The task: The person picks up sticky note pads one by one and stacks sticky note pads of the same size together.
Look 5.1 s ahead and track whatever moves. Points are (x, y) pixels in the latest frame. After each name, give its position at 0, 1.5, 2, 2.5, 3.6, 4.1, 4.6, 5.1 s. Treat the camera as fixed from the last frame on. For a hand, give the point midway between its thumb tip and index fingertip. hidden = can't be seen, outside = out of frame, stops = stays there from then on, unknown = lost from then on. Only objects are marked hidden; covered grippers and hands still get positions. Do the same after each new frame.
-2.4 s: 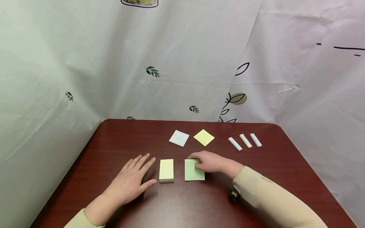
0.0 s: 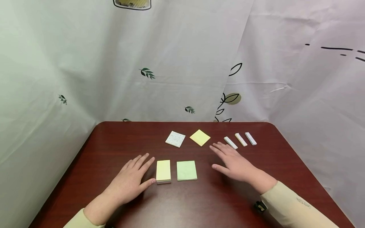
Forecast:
left hand: (152, 170) (175, 172) (175, 174) stops

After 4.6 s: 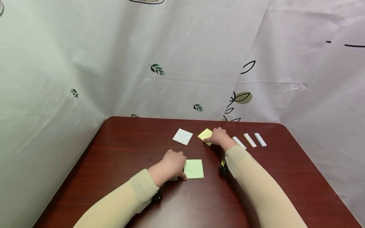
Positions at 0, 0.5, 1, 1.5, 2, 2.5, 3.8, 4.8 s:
yellow square sticky note pad: (207, 137) (210, 142) (215, 153) (216, 166) (216, 168) (216, 169) (216, 167) (220, 169)
right hand: (207, 138) (209, 144) (213, 154) (215, 168) (214, 169) (213, 172) (215, 172) (219, 163)

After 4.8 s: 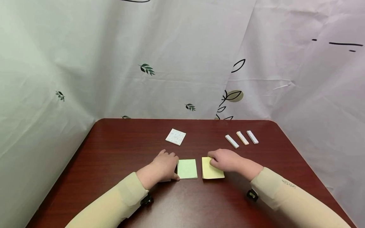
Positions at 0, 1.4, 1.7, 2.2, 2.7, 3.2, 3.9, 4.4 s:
yellow square sticky note pad: (213, 168) (208, 168) (208, 168) (209, 168) (208, 166) (199, 165) (195, 168) (193, 168)
right hand: (212, 162) (211, 168) (212, 169) (212, 167) (211, 161) (202, 162) (194, 165) (194, 165)

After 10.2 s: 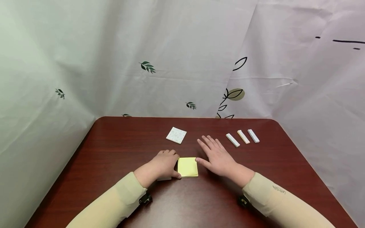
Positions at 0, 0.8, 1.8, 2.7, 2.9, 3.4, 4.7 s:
green square sticky note pad with white printed backing: (176, 135) (176, 135) (177, 134) (199, 139) (204, 145) (210, 163) (210, 166)
right hand: (195, 150) (179, 133) (180, 134) (204, 142) (209, 149) (217, 168) (206, 161)

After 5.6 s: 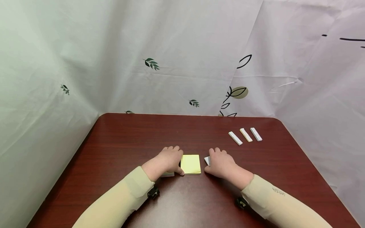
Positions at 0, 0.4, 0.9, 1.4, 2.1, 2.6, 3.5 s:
green square sticky note pad with white printed backing: (211, 162) (213, 158) (220, 158) (216, 164) stops
right hand: (209, 164) (213, 162) (218, 152) (211, 160) (207, 159) (212, 160) (215, 162)

